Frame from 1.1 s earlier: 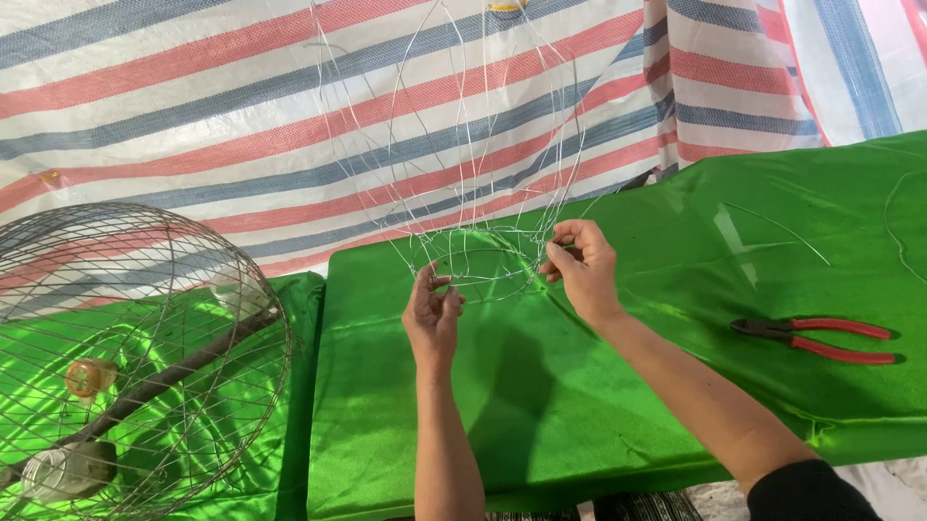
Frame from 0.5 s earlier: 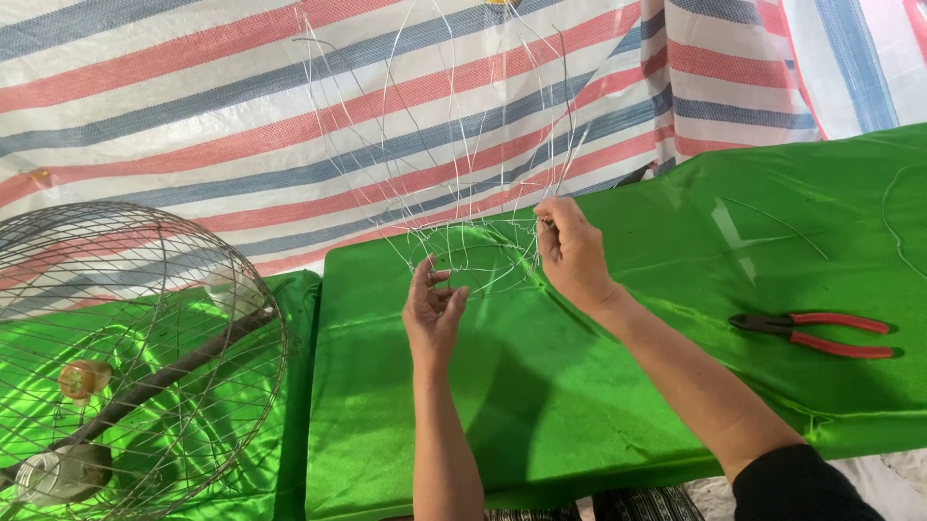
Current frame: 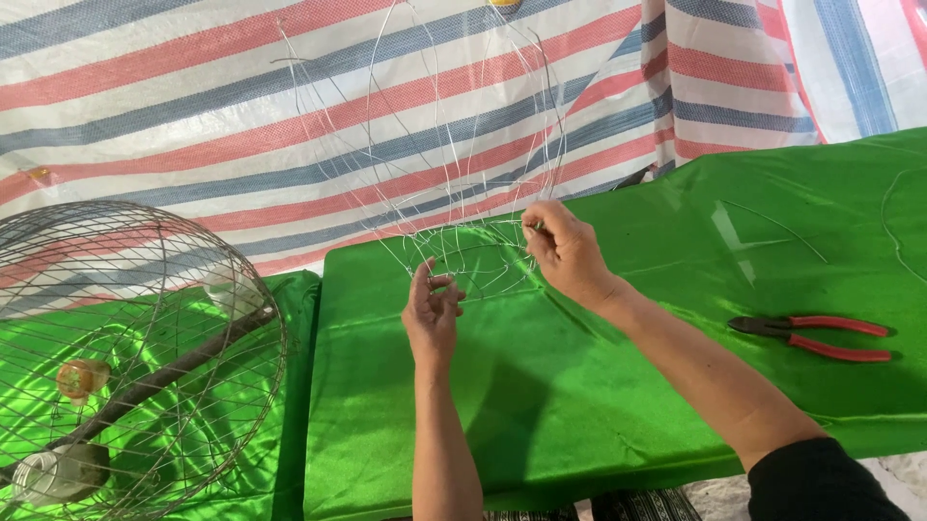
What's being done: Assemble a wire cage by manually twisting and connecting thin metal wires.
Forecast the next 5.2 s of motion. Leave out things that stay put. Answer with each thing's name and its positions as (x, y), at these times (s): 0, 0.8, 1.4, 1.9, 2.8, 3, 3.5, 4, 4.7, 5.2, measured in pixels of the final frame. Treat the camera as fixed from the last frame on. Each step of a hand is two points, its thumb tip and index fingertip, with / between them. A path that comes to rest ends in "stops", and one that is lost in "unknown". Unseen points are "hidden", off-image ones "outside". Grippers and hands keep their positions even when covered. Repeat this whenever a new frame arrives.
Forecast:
thin silver wire cage frame: (446, 181) (456, 179) (449, 188) (451, 189) (460, 181) (465, 180) (467, 179) (477, 180) stops
left hand: (453, 289)/(429, 261) (448, 289)/(426, 265) (438, 290)/(413, 266) (428, 290)/(406, 283) (485, 289)/(457, 276) (486, 291)/(460, 279) (493, 293)/(465, 277) (503, 295)/(445, 279) (504, 296)/(470, 293) (475, 295)/(472, 294)
right hand: (531, 230)/(529, 225) (535, 236)/(551, 218) (509, 274)/(511, 263) (485, 255)/(486, 260) (486, 275)/(477, 275) (488, 280)/(478, 277) (495, 281)/(491, 285) (510, 273)/(502, 280) (504, 266)/(504, 271) (507, 262)/(506, 268)

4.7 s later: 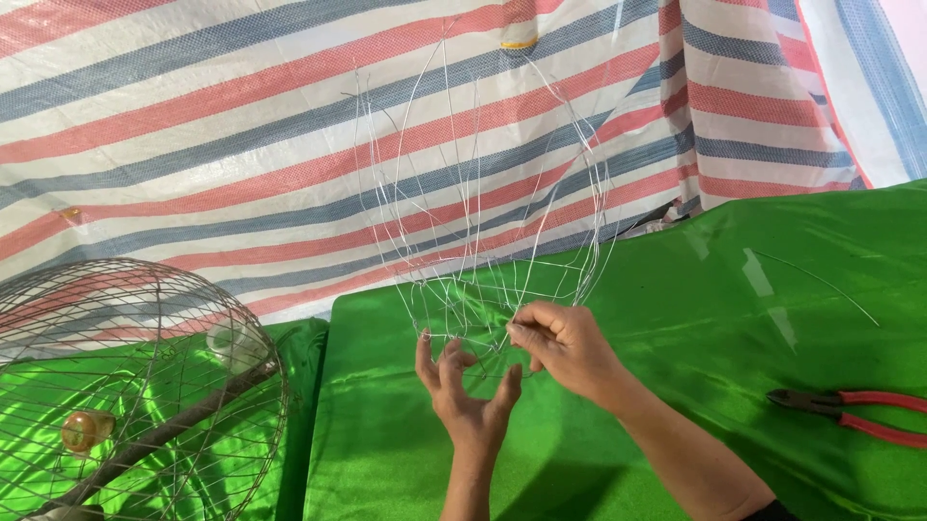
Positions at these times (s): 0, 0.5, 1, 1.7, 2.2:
left hand: (513, 367)/(477, 360) (482, 363)/(479, 361) (508, 368)/(475, 356) stops
right hand: (513, 334)/(513, 338) (517, 328)/(515, 334) (521, 327)/(520, 339) (521, 331)/(530, 343) (518, 354)/(503, 337)

